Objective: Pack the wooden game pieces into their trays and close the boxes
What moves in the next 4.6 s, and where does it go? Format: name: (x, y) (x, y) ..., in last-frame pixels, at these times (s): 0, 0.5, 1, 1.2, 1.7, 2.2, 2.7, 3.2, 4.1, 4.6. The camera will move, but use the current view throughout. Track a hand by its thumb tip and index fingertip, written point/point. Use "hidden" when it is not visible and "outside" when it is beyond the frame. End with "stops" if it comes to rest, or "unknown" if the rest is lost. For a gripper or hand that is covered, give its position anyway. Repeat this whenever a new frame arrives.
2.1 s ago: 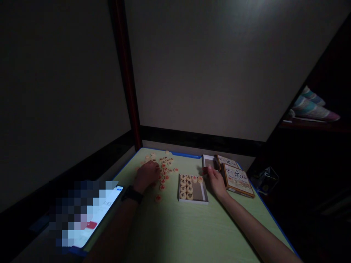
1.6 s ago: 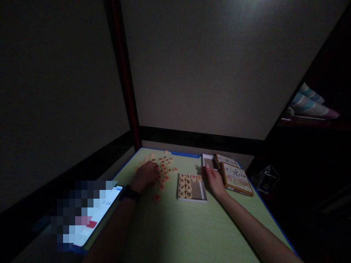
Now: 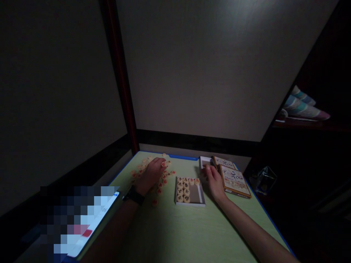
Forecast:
round wooden chess piece with red character: hidden (187, 175) (195, 178) (194, 187) (193, 190) hidden hidden hidden hidden hidden
round wooden chess piece with red character: hidden hidden (181, 173) (181, 174) (183, 176) (183, 177) (183, 178) (184, 180) stops
left hand: (163, 165)/(166, 163) (186, 176)/(189, 172) (180, 175)/(182, 170) (181, 176)/(183, 172) (181, 178)/(185, 173) (181, 179)/(186, 174) (181, 179)/(186, 176) (182, 180)/(188, 179) (183, 179)/(188, 179) (188, 186)/(188, 174)
right hand: (207, 165)/(202, 169) (191, 172)/(189, 170) (191, 185)/(192, 180) (197, 190)/(194, 193) (197, 191)/(191, 191) (196, 189)/(193, 189) (194, 187)/(193, 187) (193, 188)/(193, 187) (194, 186)/(193, 186) (189, 186)/(183, 180)

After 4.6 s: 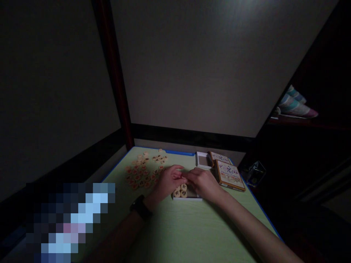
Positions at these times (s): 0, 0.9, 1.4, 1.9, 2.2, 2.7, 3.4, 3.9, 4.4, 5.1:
round wooden chess piece with red character: (183, 176) hidden hidden (193, 176) (194, 177) hidden hidden hidden hidden hidden
left hand: (185, 181)/(185, 169) (179, 176)/(181, 178) (179, 177)/(181, 177) (178, 176)/(181, 176) (176, 174)/(179, 175) (171, 173)/(177, 172) (135, 170)/(138, 171) (163, 180)/(162, 178) (162, 179)/(163, 179) (162, 174)/(166, 171)
right hand: (186, 181)/(180, 175) (192, 184)/(189, 184) (191, 182)/(189, 179) (198, 176)/(193, 171) (200, 171)/(194, 168) (197, 166)/(193, 168) (196, 165)/(191, 171) (196, 165)/(191, 173) (197, 165)/(191, 172) (168, 170)/(167, 166)

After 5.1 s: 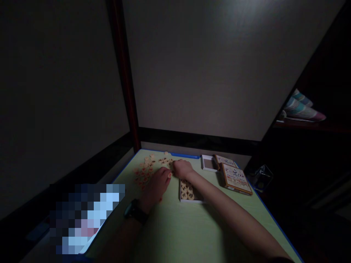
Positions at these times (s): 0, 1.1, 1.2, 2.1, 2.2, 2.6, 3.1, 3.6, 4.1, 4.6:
round wooden chess piece with red character: (169, 175) (173, 179) (173, 179) (174, 179) (175, 178) (181, 177) (195, 177) (201, 182) (201, 185) (201, 185)
left hand: (168, 177)/(172, 174) (172, 178)/(177, 177) (172, 179)/(177, 177) (174, 178)/(178, 177) (174, 179)/(178, 177) (180, 181)/(182, 173) (201, 184)/(196, 172) (196, 181)/(198, 178) (195, 186)/(198, 178) (194, 186)/(198, 177)
right hand: (174, 173)/(173, 169) (203, 185)/(200, 187) (203, 186)/(199, 186) (200, 186)/(195, 182) (200, 185)/(196, 183) (202, 183)/(194, 177) (196, 185)/(191, 185) (204, 184)/(200, 184) (203, 187)/(199, 185) (204, 187)/(199, 185)

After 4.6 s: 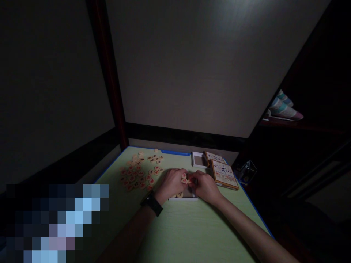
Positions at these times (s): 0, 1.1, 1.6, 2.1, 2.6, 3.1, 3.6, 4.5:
round wooden chess piece with red character: hidden hidden hidden hidden hidden (179, 172) (185, 178) (187, 189)
left hand: (184, 184)/(188, 174) (156, 174)/(158, 172) (155, 167)/(159, 164) (155, 169)/(159, 169) (155, 167)/(159, 164) (179, 175)/(181, 171) (189, 185)/(184, 177) (179, 175)/(178, 168)
right hand: (193, 184)/(189, 182) (197, 169)/(195, 173) (198, 171)/(196, 173) (198, 169)/(196, 173) (198, 169)/(195, 173) (191, 178)/(189, 172) (188, 183)/(185, 175) (190, 192)/(187, 191)

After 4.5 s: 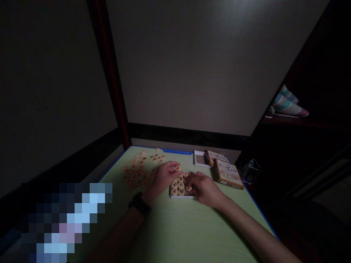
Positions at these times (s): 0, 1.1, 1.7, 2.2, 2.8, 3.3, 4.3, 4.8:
round wooden chess piece with red character: (178, 168) (179, 172) (186, 181) (190, 178) (187, 184) stops
left hand: (181, 173)/(179, 167) (181, 177)/(181, 170) (189, 189)/(191, 174) (177, 165)/(177, 168) (175, 165)/(176, 169) (177, 168)/(178, 173) (178, 170)/(179, 175) (173, 165)/(174, 169)
right hand: (192, 190)/(188, 189) (192, 186)/(188, 190) (190, 186)/(181, 181) (194, 182)/(189, 179) (190, 186)/(187, 183) (189, 190)/(186, 185) (189, 188)/(185, 184) (190, 187)/(185, 179)

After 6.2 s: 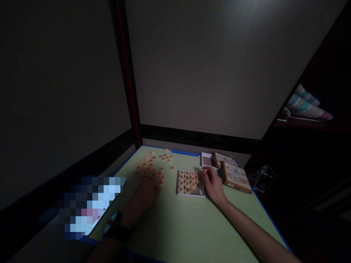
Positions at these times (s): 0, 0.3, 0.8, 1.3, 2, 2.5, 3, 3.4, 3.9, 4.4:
round wooden chess piece with red character: hidden hidden hidden hidden hidden (191, 173) (200, 179) (199, 187) stops
round wooden chess piece with red character: hidden hidden hidden hidden hidden hidden (186, 172) (189, 179) stops
left hand: (157, 187)/(157, 189) (154, 188)/(156, 189) (152, 180)/(156, 184) (154, 176)/(160, 176) (161, 176)/(164, 180) (193, 177)/(192, 176) (188, 175)/(188, 173) (190, 181)/(194, 179) stops
right hand: (204, 171)/(202, 170) (204, 171)/(201, 170) (204, 171)/(202, 170) (203, 171)/(201, 171) (203, 171)/(201, 172) (195, 182)/(192, 174) (199, 182)/(197, 178) (202, 190)/(196, 185) (203, 192)/(199, 191) (201, 189)/(197, 186)

